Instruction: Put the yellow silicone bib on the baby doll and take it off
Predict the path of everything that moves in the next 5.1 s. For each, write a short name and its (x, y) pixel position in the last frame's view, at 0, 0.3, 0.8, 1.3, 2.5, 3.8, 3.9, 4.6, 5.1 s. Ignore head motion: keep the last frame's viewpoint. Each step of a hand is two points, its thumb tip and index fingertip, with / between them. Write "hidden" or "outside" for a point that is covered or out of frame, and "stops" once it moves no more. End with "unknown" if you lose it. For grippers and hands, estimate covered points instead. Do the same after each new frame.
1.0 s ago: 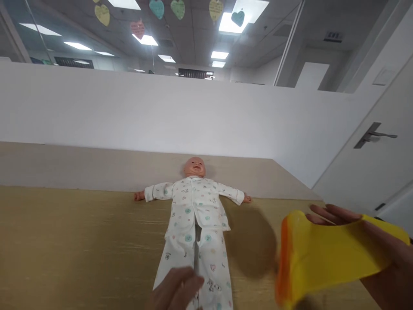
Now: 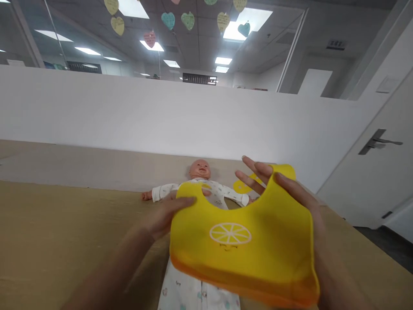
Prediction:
yellow silicone bib with orange pocket: (240, 243) (206, 190) (202, 194) (201, 197) (201, 208) (204, 208) stops
baby doll in white patterned pajamas: (201, 181) (201, 181) (201, 181) (201, 181) (198, 186) (194, 185) (193, 185) (190, 191) (191, 188)
left hand: (195, 199)/(208, 193) (187, 164)/(194, 162) (190, 173)/(189, 175) (187, 175)/(193, 173) (192, 176)/(193, 175) (189, 178)/(189, 168) (189, 178)/(189, 168) (190, 179)/(191, 167) (189, 169)/(190, 170)
right hand: (277, 175)/(252, 164) (237, 149)/(225, 146) (216, 170)/(213, 168) unknown

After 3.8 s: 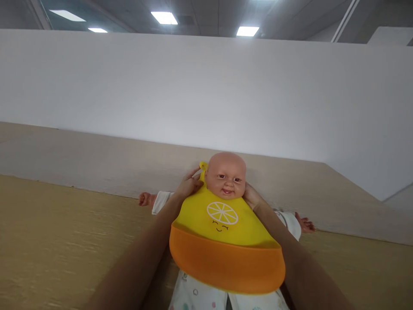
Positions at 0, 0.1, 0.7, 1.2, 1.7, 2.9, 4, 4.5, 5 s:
left hand: (202, 185)/(203, 167) (202, 185)/(204, 168) (204, 186)/(206, 168) (203, 171)/(204, 172) (205, 176)/(200, 172) unknown

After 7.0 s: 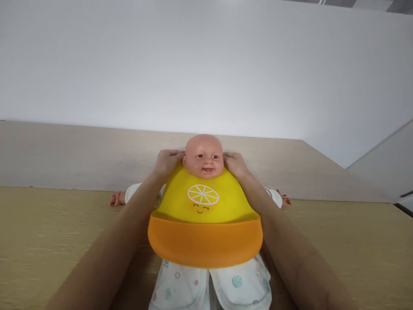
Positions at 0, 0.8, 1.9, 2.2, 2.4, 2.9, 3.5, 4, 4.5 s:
yellow silicone bib with orange pocket: (205, 216) (206, 213) (201, 204) (200, 201) (199, 202) (201, 193) (203, 199) stops
left hand: (186, 157)/(187, 158) (184, 157)/(182, 167) (181, 162)/(184, 168) (179, 172)/(179, 175) (176, 188)/(177, 189) (175, 188)/(177, 187) (184, 239)/(181, 212) (173, 240)/(181, 212) (167, 236)/(175, 216)
right hand: (219, 159)/(216, 161) (217, 162)/(215, 166) (222, 166)/(217, 169) (229, 174)/(224, 175) (235, 190)/(230, 185) (230, 183)/(226, 179) (237, 235)/(232, 213) (246, 229)/(237, 209) (248, 231)/(237, 211)

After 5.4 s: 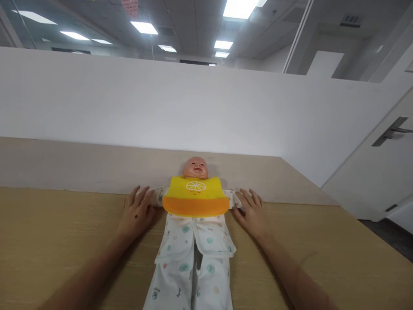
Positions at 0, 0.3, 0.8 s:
right hand: (237, 209)/(235, 195) (242, 206)/(237, 197) (249, 207)/(250, 195)

